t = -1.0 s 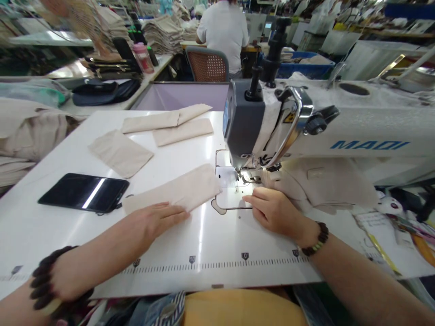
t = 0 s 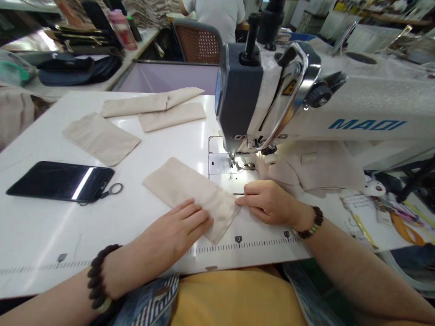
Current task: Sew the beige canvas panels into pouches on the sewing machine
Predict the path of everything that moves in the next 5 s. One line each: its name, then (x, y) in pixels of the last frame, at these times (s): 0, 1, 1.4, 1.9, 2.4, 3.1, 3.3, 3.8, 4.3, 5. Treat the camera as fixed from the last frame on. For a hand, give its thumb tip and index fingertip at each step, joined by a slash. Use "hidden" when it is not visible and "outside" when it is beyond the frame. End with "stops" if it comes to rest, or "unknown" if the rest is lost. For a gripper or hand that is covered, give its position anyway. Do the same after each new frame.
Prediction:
beige canvas pouch: (192, 197) (143, 148) (205, 192) (216, 171) (216, 159) (217, 157) (217, 154) (216, 153) (216, 146) (214, 140)
left hand: (196, 226)/(214, 223) (133, 163)/(160, 154) (180, 166)/(179, 152) (227, 196)/(224, 184) (225, 179)/(227, 169) (223, 178)/(226, 167) (223, 176)/(226, 167) (229, 189)/(232, 192) (230, 175)/(231, 177) (227, 170)/(229, 171)
right hand: (246, 201)/(237, 205) (256, 196)/(241, 199) (252, 198)/(240, 200) (242, 195)/(236, 194) (242, 185)/(232, 176) (243, 184)/(231, 174) (243, 183)/(232, 172) (241, 187)/(235, 190) (242, 183)/(231, 170) (242, 184)/(231, 172)

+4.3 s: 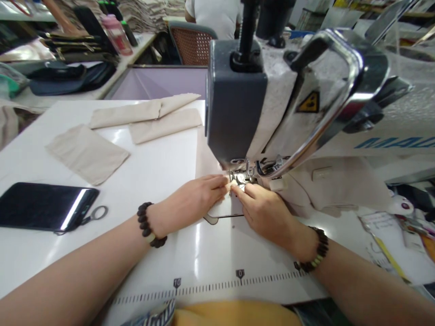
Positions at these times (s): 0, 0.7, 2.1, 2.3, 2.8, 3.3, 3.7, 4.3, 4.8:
beige canvas pouch: (212, 160) (211, 154) (187, 189) (187, 182) (186, 171) (182, 168) (172, 135) stops
right hand: (244, 201)/(231, 185) (244, 201)/(231, 187) (246, 208)/(238, 207) (246, 204)/(234, 192) (247, 203)/(234, 189) (248, 202)/(234, 189) (246, 207)/(231, 194) (319, 209)/(323, 207) (355, 200)/(347, 206)

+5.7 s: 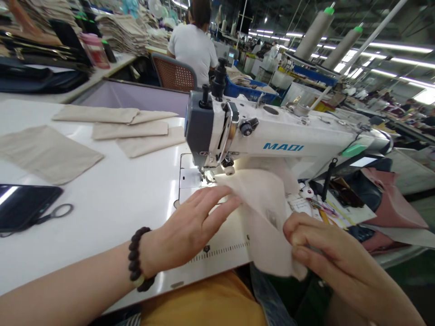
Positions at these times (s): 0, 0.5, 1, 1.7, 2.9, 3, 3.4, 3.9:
beige canvas panel with patch: (264, 217) (255, 270) (231, 274) (166, 255) (171, 217) stops
left hand: (219, 215)/(237, 202) (230, 277)/(228, 230) (182, 223)/(193, 208) (108, 224)/(130, 208) (123, 228)/(123, 201) (121, 232)/(131, 216) (116, 226)/(129, 215) (118, 225)/(129, 216)
right hand: (293, 244)/(304, 267) (264, 248)/(272, 278) (236, 253)/(249, 281) (205, 260)/(186, 264) (204, 213)/(201, 210) (204, 215)/(201, 212) (203, 214)/(201, 208) (202, 212)/(201, 208)

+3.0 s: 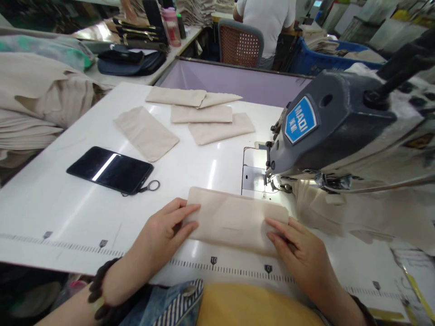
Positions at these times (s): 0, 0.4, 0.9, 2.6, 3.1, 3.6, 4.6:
beige canvas panel with patch: (237, 220) (233, 220) (235, 219) (227, 219) (234, 216) (231, 217) (251, 177)
right hand: (273, 231)/(265, 221) (272, 228)/(265, 216) (270, 226)/(264, 215) (271, 221)/(270, 210) (258, 226)/(241, 216) (239, 242)/(231, 215) (278, 211)/(265, 205)

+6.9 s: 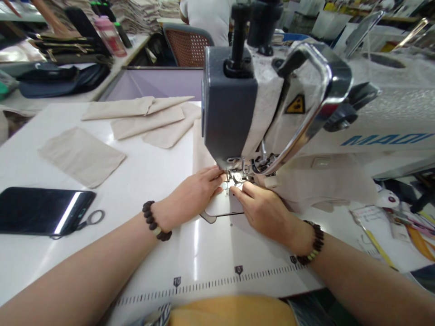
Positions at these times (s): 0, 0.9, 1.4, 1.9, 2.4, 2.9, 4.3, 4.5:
beige canvas panel with patch: (209, 156) (181, 198) (184, 207) (183, 191) (182, 173) (182, 171) (145, 206) (206, 214)
left hand: (224, 187)/(227, 183) (229, 217)/(224, 204) (229, 223)/(233, 225) (223, 203)/(231, 204) (222, 182)/(228, 184) (218, 180)/(226, 176) (113, 193)/(126, 151) (180, 209)/(191, 185)
right hand: (243, 199)/(230, 192) (242, 204)/(231, 201) (245, 219)/(242, 223) (242, 205)/(233, 204) (242, 198)/(230, 184) (243, 197)/(232, 190) (250, 213)/(238, 212) (248, 213)/(241, 215)

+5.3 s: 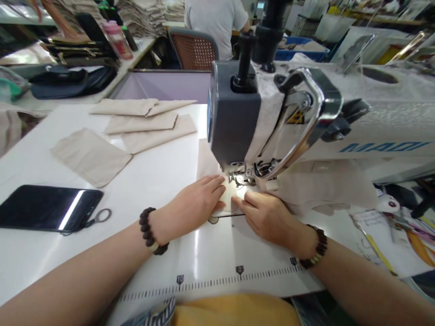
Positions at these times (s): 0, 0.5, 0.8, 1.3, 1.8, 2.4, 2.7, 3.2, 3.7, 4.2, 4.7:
beige canvas panel with patch: (215, 177) (214, 176) (214, 174) (213, 168) (211, 160) (209, 162) (186, 185) (187, 200) (186, 202) stops
left hand: (224, 202)/(224, 194) (225, 202)/(224, 195) (224, 202)/(224, 193) (226, 202)/(229, 201) (228, 191)/(230, 187) (228, 189)/(230, 185) (230, 210)/(230, 201) (231, 219)/(234, 216) (232, 218)/(232, 215) (233, 218)/(236, 217) (224, 217)/(227, 219)
right hand: (242, 207)/(236, 206) (242, 207)/(235, 205) (242, 206)/(234, 203) (241, 207)/(235, 204) (243, 204)/(235, 201) (246, 202)/(235, 197) (245, 206)/(238, 206) (245, 215)/(239, 215) (244, 214)/(240, 217) (246, 214)/(242, 218) (243, 219)/(241, 221)

